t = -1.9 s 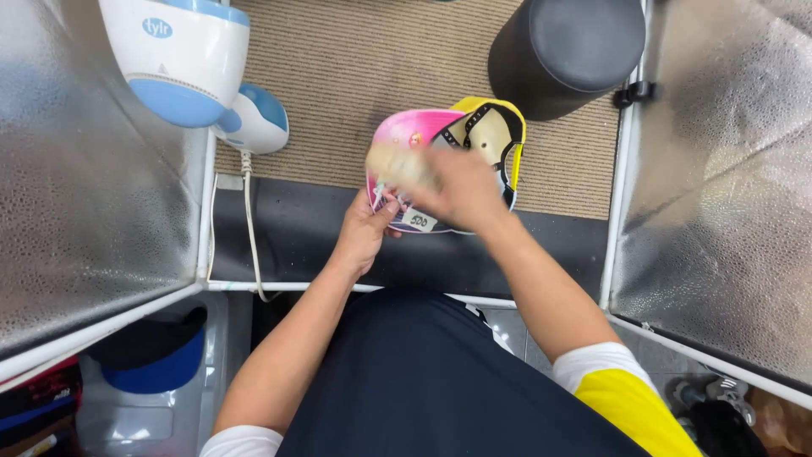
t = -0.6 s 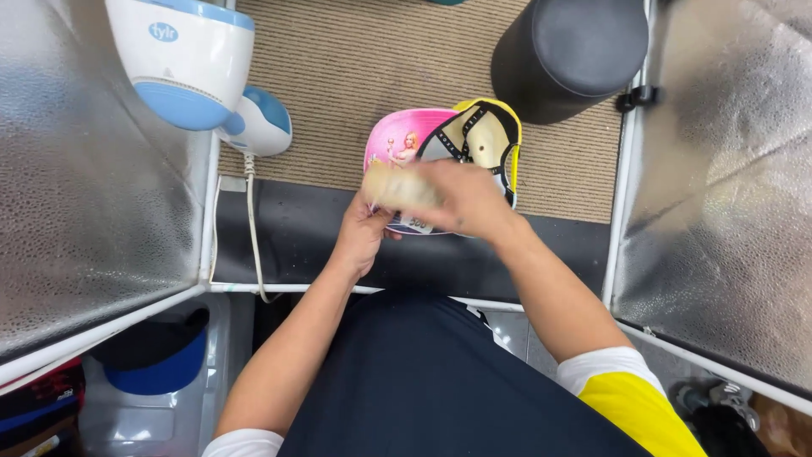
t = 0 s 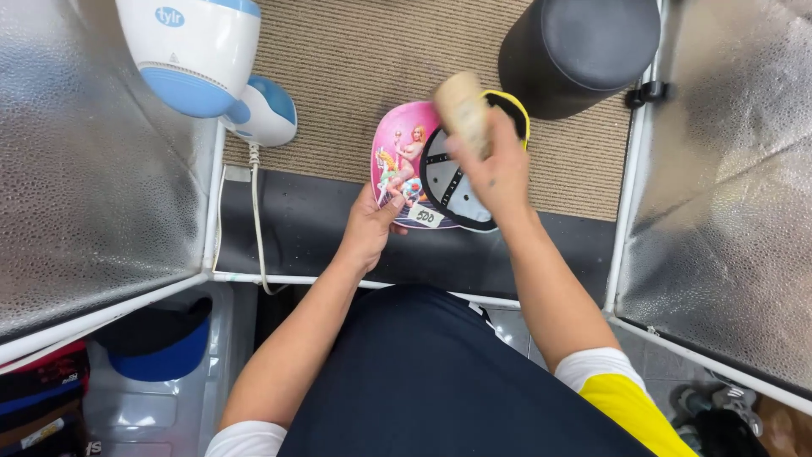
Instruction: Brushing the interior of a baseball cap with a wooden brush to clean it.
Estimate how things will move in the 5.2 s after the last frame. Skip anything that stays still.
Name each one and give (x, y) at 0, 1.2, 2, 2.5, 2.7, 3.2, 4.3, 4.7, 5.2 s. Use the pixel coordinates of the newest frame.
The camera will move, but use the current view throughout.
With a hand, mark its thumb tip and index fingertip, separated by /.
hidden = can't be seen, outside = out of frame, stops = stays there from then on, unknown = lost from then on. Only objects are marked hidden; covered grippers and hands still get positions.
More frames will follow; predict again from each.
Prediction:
pink, yellow and blue baseball cap: (447, 165) (459, 159) (460, 165) (453, 168) (457, 165) (454, 166) (459, 156) (453, 170) (419, 132)
wooden brush: (466, 112) (418, 199) (419, 154) (449, 100) (419, 141) (464, 96) (393, 180) (444, 136) (470, 154)
left hand: (401, 194)/(397, 183) (412, 204)/(404, 188) (411, 202)/(406, 194) (410, 202)/(404, 192) (408, 202)/(403, 195) (409, 200)/(405, 191) (404, 207)/(399, 204) (398, 192)/(380, 161) (394, 178)/(388, 167)
right hand: (443, 140)/(483, 109) (417, 225)/(420, 178) (419, 183)/(437, 148) (440, 129)/(467, 97) (417, 167)/(440, 139) (448, 126)/(486, 95) (392, 208)/(406, 161) (435, 167)/(456, 121) (460, 182)/(488, 147)

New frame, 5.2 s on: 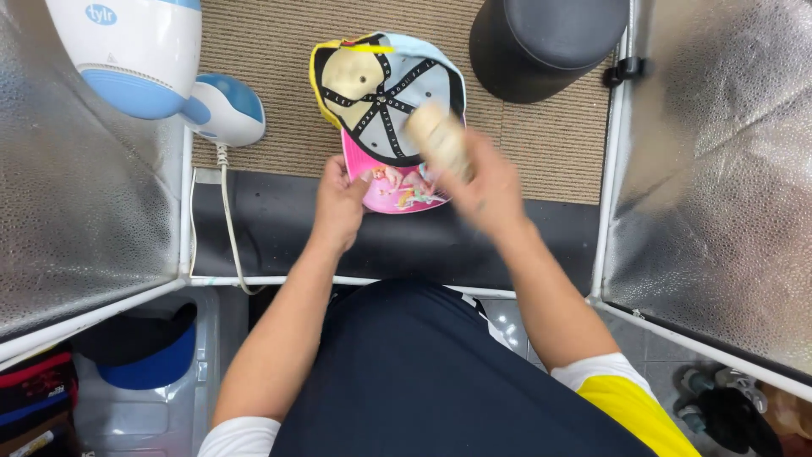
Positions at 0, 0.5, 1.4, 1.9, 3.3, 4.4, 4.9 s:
pink, yellow and blue baseball cap: (390, 121) (376, 109) (383, 113) (378, 110) (386, 114) (379, 110) (378, 107)
wooden brush: (439, 141) (409, 190) (477, 147) (429, 195) (461, 133) (489, 138) (407, 205)
left hand: (368, 170)/(361, 159) (361, 171)/(356, 162) (361, 173)/(361, 163) (357, 169)/(357, 159) (377, 177)/(376, 169) (366, 169)/(364, 162) (364, 168)/(361, 161)
right hand: (430, 171)/(457, 132) (405, 216)/(421, 174) (457, 173)/(490, 143) (426, 217)/(440, 184) (450, 156)/(476, 132) (469, 158)/(508, 139) (407, 230)/(417, 188)

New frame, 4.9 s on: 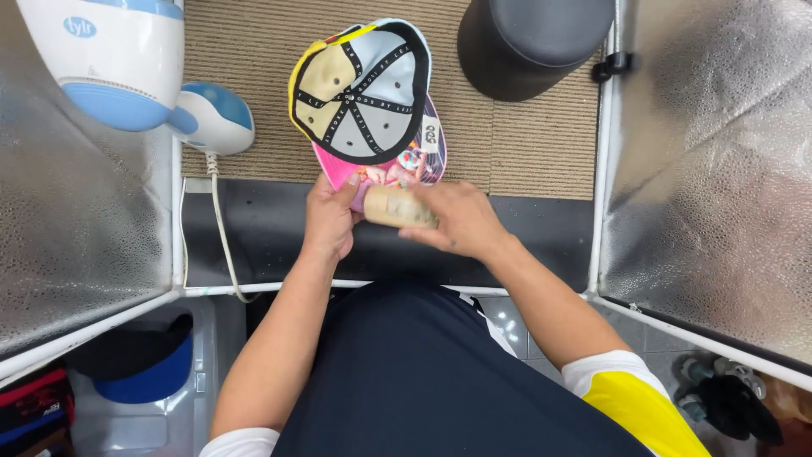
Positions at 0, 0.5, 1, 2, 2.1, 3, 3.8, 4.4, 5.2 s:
pink, yellow and blue baseball cap: (368, 112) (368, 114) (375, 116) (373, 119) (380, 117) (398, 128) (396, 126) (393, 123) (396, 134)
wooden brush: (401, 208) (467, 139) (397, 190) (398, 205) (427, 170) (379, 167) (414, 153) (402, 162) (406, 150)
left hand: (356, 173)/(353, 167) (358, 176)/(356, 170) (358, 175)/(358, 168) (350, 174)/(351, 166) (354, 179)/(355, 172) (360, 187)/(366, 180) (365, 189)/(370, 182) (367, 189)/(368, 181) (358, 189)/(363, 183)
right hand: (401, 234)/(410, 191) (451, 163)/(485, 136) (394, 219)/(413, 182) (386, 232)/(412, 196) (414, 195)/(448, 174) (373, 177)/(388, 167) (413, 176)/(419, 155) (410, 181)/(414, 163) (407, 168)/(417, 154)

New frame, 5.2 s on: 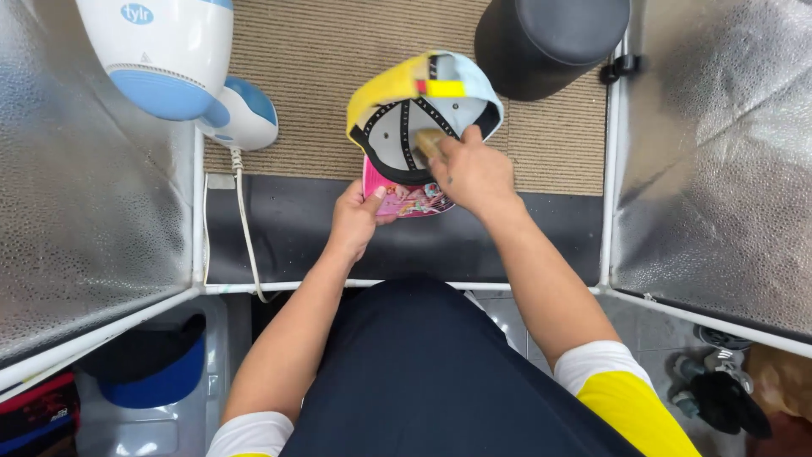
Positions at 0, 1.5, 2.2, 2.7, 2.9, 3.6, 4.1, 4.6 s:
wooden brush: (433, 146) (435, 148) (407, 149) (404, 159) (448, 125) (446, 138) (470, 130) (462, 141)
left hand: (382, 186)/(386, 180) (378, 184)/(383, 178) (378, 184)/(382, 178) (377, 185)/(381, 181) (376, 187)/(381, 182) (372, 181)/(378, 180) (349, 140)/(350, 139) (365, 171)/(364, 175)
right hand: (434, 163)/(442, 150) (435, 177)/(439, 154) (418, 169)/(419, 153) (413, 178)/(416, 166) (448, 150)/(457, 130) (444, 161)/(449, 142) (474, 140)/(481, 122) (465, 154)/(474, 136)

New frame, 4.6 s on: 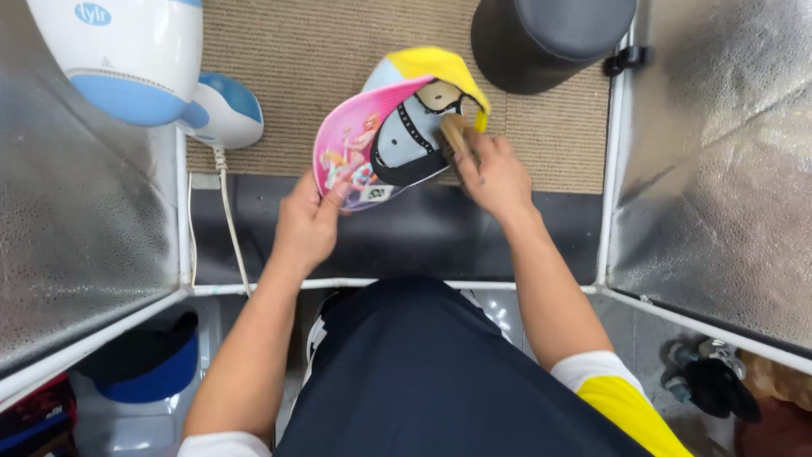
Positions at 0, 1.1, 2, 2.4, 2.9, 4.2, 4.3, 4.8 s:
pink, yellow and blue baseball cap: (400, 129) (393, 139) (389, 141) (400, 140) (398, 142) (380, 134) (388, 131) (388, 141)
wooden brush: (457, 140) (432, 126) (439, 128) (431, 129) (428, 141) (443, 147) (405, 165) (434, 119)
left hand: (352, 177)/(351, 181) (333, 182)/(328, 189) (339, 186)/(326, 186) (353, 196)/(340, 197) (347, 193)/(334, 194) (323, 174)/(312, 170) (331, 180)/(321, 177) (337, 189)/(326, 183)
right hand: (459, 154)/(469, 134) (432, 158)/(433, 126) (440, 162)/(444, 128) (429, 164)/(420, 132) (428, 173)/(421, 142) (439, 175)/(448, 148) (409, 198)/(411, 169) (435, 149)/(440, 116)

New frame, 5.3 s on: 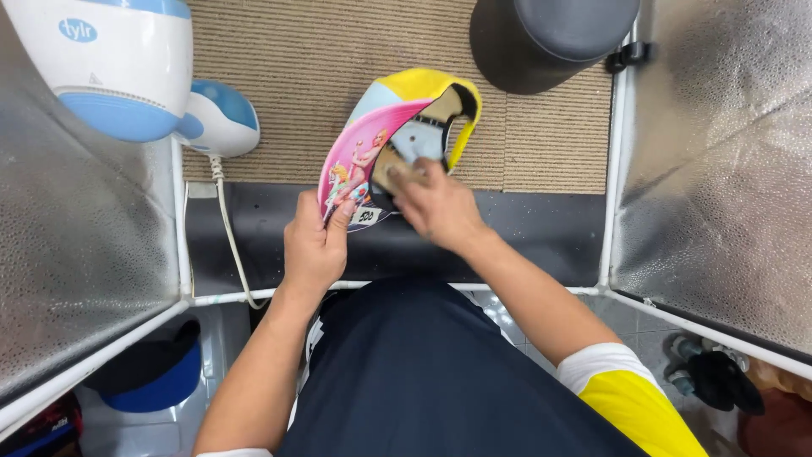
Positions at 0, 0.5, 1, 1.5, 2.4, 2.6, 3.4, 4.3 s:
pink, yellow and blue baseball cap: (398, 142) (394, 149) (381, 148) (397, 151) (397, 153) (398, 146) (394, 160) (380, 149)
wooden brush: (393, 173) (447, 135) (431, 163) (413, 131) (441, 129) (393, 169) (440, 137) (429, 152)
left hand: (348, 202)/(334, 200) (341, 200)/(327, 201) (329, 190)/(318, 187) (339, 201)/(335, 185) (344, 198)/(337, 194) (345, 197)/(338, 196) (339, 211)/(329, 216) (322, 188)/(313, 190)
right hand: (399, 204)/(392, 176) (442, 172)/(449, 143) (437, 194)/(437, 170) (416, 161)/(419, 129) (440, 156)/(442, 127) (399, 200)/(389, 168) (434, 166)/(443, 134) (429, 184)/(434, 152)

